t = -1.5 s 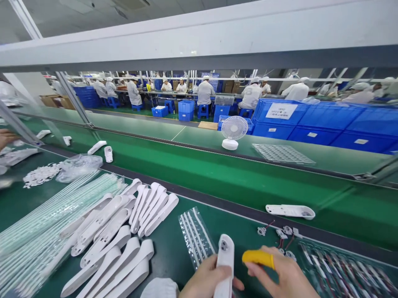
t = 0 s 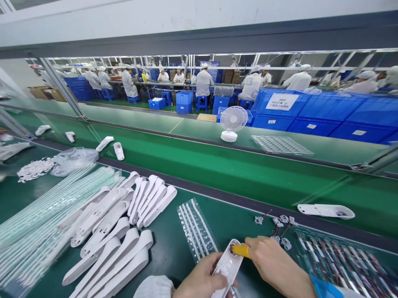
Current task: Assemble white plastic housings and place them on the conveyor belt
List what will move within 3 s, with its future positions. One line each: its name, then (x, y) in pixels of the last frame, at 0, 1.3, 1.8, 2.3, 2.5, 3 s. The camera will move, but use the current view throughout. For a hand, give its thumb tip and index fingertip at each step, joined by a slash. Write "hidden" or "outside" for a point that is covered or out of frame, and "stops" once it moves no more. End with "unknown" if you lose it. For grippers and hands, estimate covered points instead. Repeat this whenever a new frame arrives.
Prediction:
white plastic housing: (227, 269) (228, 271) (224, 197) (221, 179) (227, 181) (227, 181)
clear plastic sheet with white strips: (198, 232) (198, 232) (198, 232) (198, 232) (206, 247) (202, 245)
left hand: (227, 282)/(232, 259) (227, 282)/(232, 260) (197, 228)/(195, 226) (180, 210)/(185, 204) (183, 210)/(186, 213) (192, 218)/(188, 213)
right hand: (251, 250)/(248, 259) (248, 238)/(241, 248) (237, 201)/(232, 192) (230, 184)/(228, 174) (223, 210)/(218, 199) (210, 237)/(213, 239)

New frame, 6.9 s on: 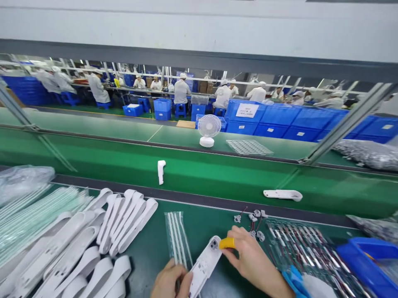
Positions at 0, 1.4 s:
right hand: (224, 245)/(223, 254) (219, 253)/(210, 239)

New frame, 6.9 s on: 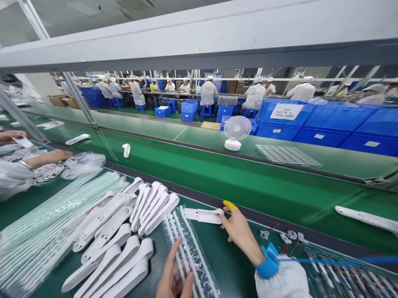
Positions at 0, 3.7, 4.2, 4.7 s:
white plastic housing: hidden (209, 269) (209, 269) (216, 240)
clear plastic sheet with white strips: (190, 252) (177, 253) (177, 253) (180, 263)
right hand: (224, 212)/(222, 206) (239, 265)/(221, 267) (234, 271)/(222, 248) (237, 240)/(228, 224)

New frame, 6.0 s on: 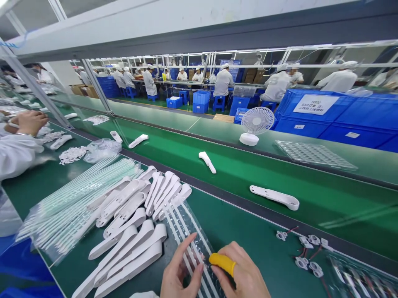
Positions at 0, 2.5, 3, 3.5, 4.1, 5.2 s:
white plastic housing: (207, 161) hidden (222, 253) (224, 266) (225, 266) (244, 197)
clear plastic sheet with white strips: (191, 248) (203, 237) (203, 237) (203, 237) (203, 237) (199, 244)

